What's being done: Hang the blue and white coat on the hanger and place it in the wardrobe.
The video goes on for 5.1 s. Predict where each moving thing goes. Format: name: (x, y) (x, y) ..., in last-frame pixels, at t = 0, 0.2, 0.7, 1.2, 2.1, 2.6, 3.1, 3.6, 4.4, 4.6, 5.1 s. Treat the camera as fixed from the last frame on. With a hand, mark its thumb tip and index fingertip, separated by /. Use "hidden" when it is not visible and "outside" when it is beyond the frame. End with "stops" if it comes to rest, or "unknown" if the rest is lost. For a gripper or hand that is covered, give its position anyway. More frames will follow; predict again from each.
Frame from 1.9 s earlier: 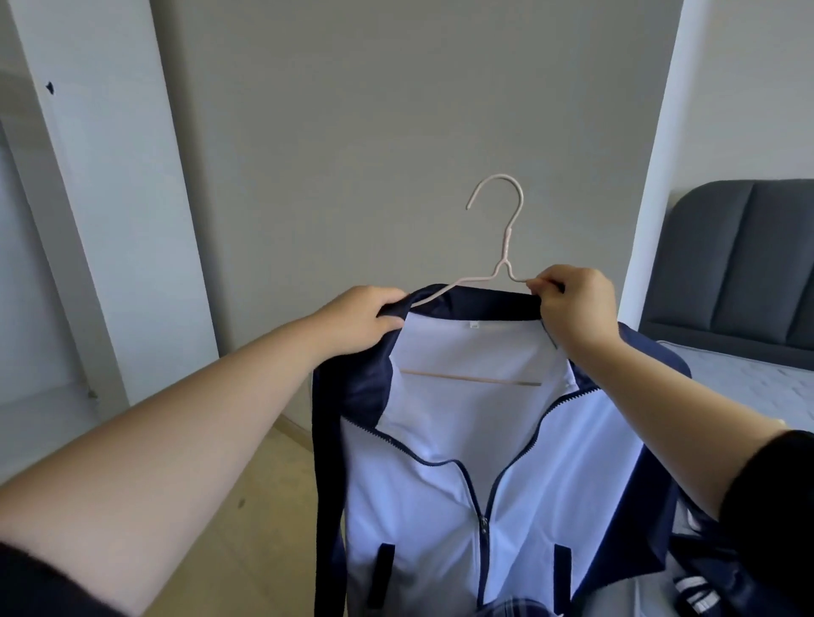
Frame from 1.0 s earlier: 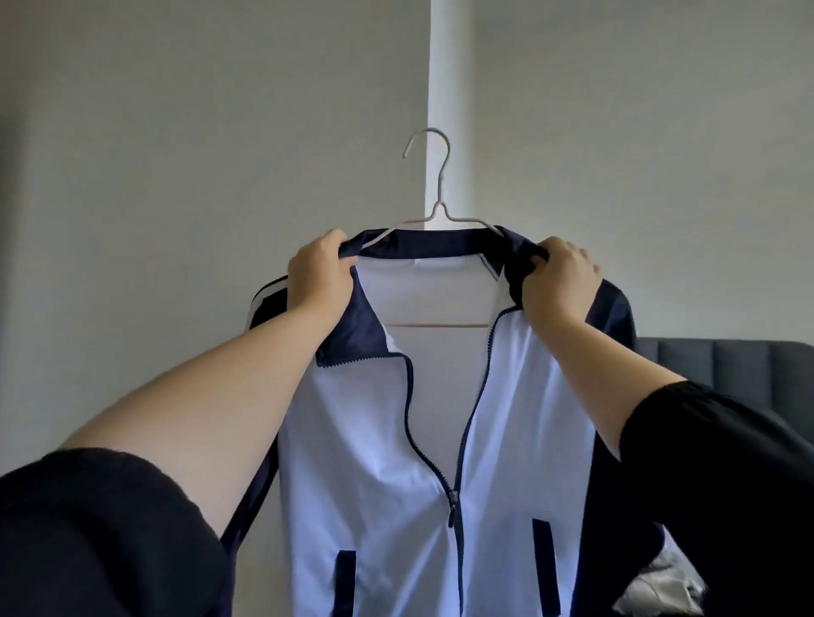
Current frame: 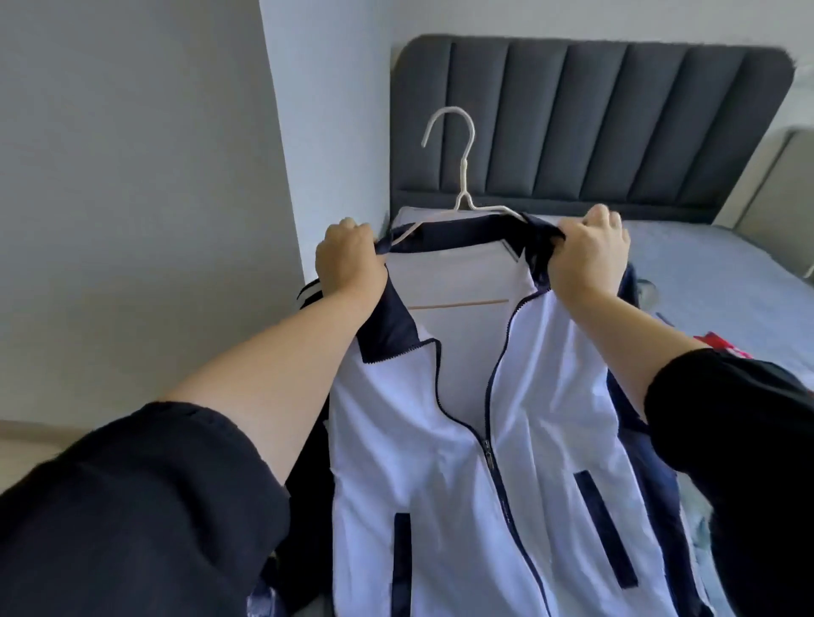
blue and white zip jacket: (483, 439) (476, 438) (479, 461) (475, 469) (467, 470) (467, 480) (471, 470) (466, 465) (458, 456) stops
pale pink wire hanger: (464, 197) (447, 244) (421, 316) stops
left hand: (369, 248)/(366, 249) (375, 290)/(376, 290) (421, 398)/(413, 368) (441, 455)/(436, 461) (465, 503)/(450, 473) (489, 468)/(460, 484) (478, 506)/(460, 511) (464, 403)/(456, 417) (460, 421)/(436, 427) (454, 424)/(430, 429) (447, 443)/(436, 453)
right hand: (572, 244)/(568, 244) (534, 267)/(533, 270) (491, 361)/(501, 338) (483, 470)/(502, 474) (467, 434)/(461, 437) (485, 442)/(486, 448) (474, 381)/(470, 383) (467, 393)/(463, 398) (469, 351)/(463, 350) (464, 343)/(456, 343) (451, 312)/(441, 318)

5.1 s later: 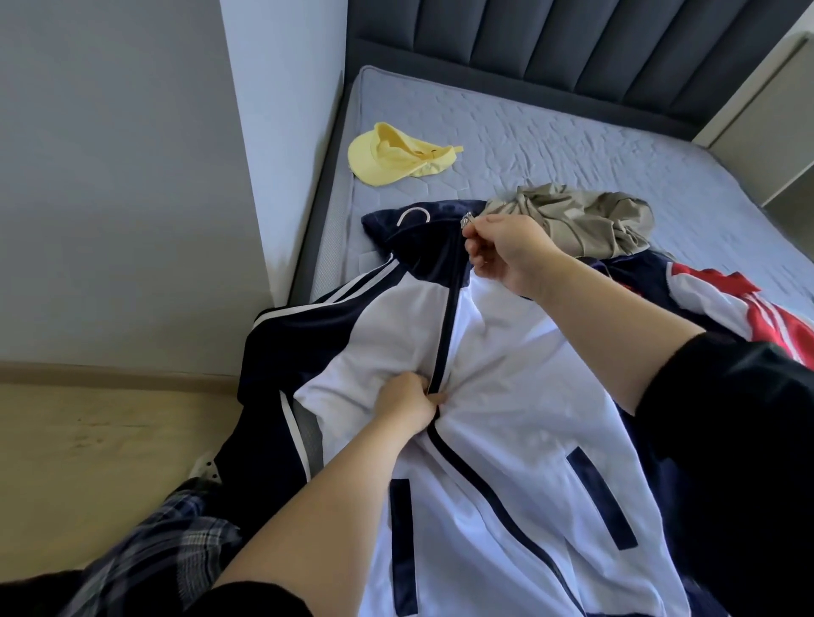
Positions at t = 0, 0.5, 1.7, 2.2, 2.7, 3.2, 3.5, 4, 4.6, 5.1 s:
blue and white zip jacket: (464, 413) (457, 413) outside hidden hidden hidden hidden hidden hidden hidden
left hand: (443, 390)/(431, 403) (444, 369)/(438, 381) unknown
right hand: (475, 227)/(465, 237) (506, 278)/(508, 273) unknown

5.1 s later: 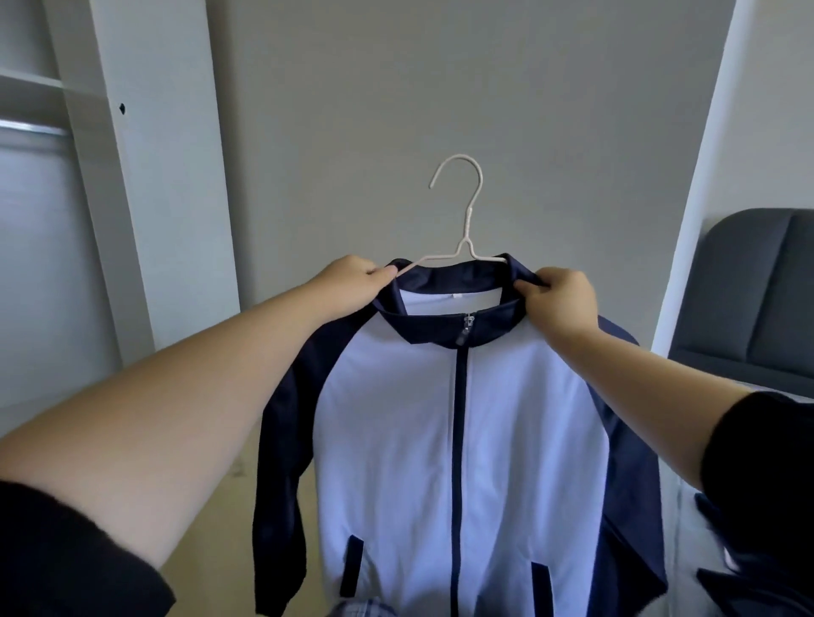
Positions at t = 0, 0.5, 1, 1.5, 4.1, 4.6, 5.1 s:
blue and white zip jacket: (458, 445) (390, 362) (337, 286) (252, 155) outside outside outside
pale pink wire hanger: (466, 243) (415, 248) (353, 254) (260, 169) outside outside outside
left hand: (393, 266)/(383, 293) (352, 274)/(361, 267) (305, 265)/(313, 265) (197, 172)/(202, 170) outside outside outside
right hand: (523, 286)/(535, 301) (457, 283)/(460, 291) (378, 268)/(373, 268) (296, 175)/(302, 179) unknown

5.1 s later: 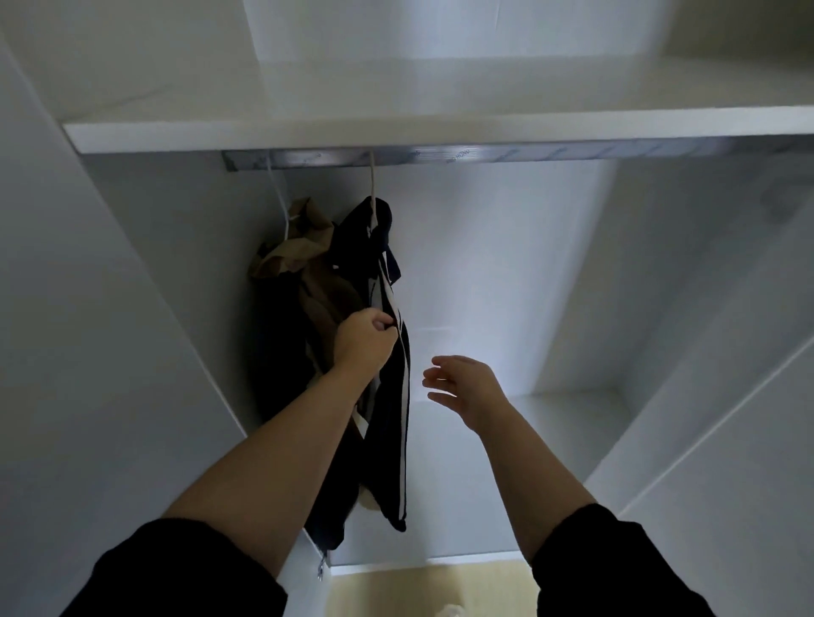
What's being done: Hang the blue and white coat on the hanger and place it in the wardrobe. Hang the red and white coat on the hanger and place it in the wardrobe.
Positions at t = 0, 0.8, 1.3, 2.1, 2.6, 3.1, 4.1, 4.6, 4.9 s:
blue and white zip jacket: (384, 369) (476, 483) hidden hidden hidden hidden hidden hidden hidden
left hand: (391, 327)/(391, 320) outside unknown
right hand: (436, 365)/(429, 364) outside unknown

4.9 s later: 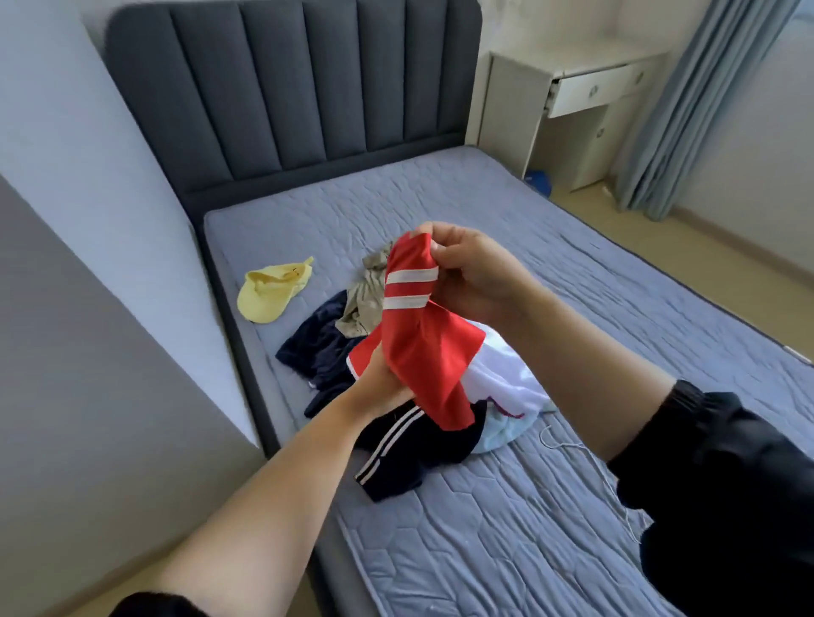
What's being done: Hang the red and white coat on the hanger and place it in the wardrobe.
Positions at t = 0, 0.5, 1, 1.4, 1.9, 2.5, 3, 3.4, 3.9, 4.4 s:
red and white zip jacket: (439, 350) (370, 418) (472, 433) (643, 519) (667, 506) outside outside (627, 606) (590, 577) outside
right hand: (412, 257)/(415, 257) (485, 270)/(476, 250) (523, 377)/(506, 380) (745, 438)/(724, 411) outside unknown

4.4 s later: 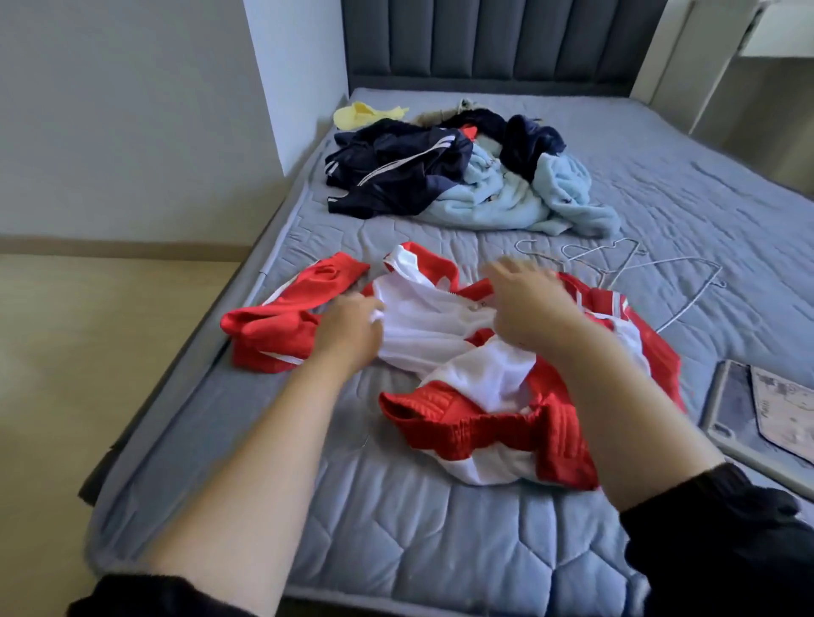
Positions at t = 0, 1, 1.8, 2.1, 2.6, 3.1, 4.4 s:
red and white zip jacket: (477, 369) (475, 369) (464, 364) (450, 317) (459, 339) (461, 344) (479, 347)
left hand: (373, 316)/(379, 309) (424, 344)/(416, 366) (378, 310)/(375, 318) (406, 248)/(382, 185) (421, 344)/(409, 351) (419, 331)/(399, 318) (524, 453)/(569, 456)
right hand: (495, 302)/(487, 271) (510, 309)/(515, 314) (490, 297)/(500, 300) (471, 243)/(521, 194) (452, 323)/(484, 335) (518, 384)/(560, 398) (577, 351)/(586, 343)

